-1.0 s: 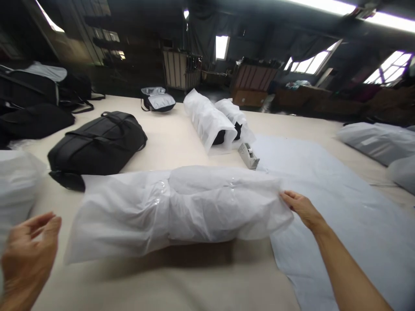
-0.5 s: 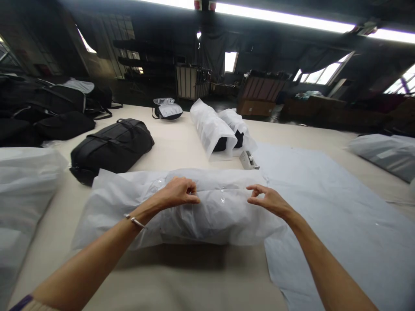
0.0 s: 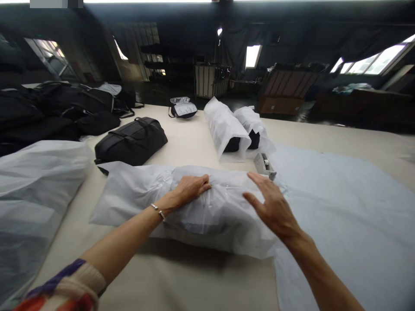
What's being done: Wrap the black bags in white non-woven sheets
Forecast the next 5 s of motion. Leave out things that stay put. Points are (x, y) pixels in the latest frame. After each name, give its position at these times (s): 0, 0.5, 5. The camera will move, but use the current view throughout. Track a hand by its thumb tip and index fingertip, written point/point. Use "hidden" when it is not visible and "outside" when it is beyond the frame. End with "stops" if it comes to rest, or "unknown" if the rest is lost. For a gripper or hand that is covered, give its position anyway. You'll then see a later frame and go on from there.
bag wrapped in white non-woven sheet: (191, 210) (196, 207) (227, 143)
left hand: (208, 187)/(204, 186) (201, 175)/(203, 174) unknown
right hand: (242, 193)/(246, 175) (201, 186)/(205, 171) outside/(341, 291)

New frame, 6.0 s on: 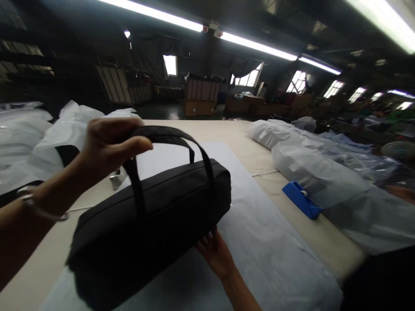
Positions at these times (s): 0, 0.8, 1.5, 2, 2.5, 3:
black duffel bag with handles: (152, 226) (225, 172) (220, 172) (213, 184) (212, 186) (212, 192)
right hand: (213, 231)/(207, 227) (246, 140)/(241, 133) (231, 138)/(228, 143) (227, 147)/(226, 149) (233, 157)/(231, 144) (226, 156)/(228, 155)

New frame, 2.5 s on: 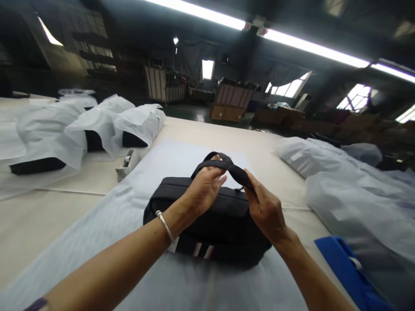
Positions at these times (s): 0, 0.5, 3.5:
black duffel bag with handles: (209, 220) (206, 230) (212, 218)
left hand: (228, 170)/(229, 158) (220, 179)/(219, 177) (148, 195)/(147, 193)
right hand: (247, 190)/(247, 171) (234, 189)/(238, 187) (278, 231)/(274, 223)

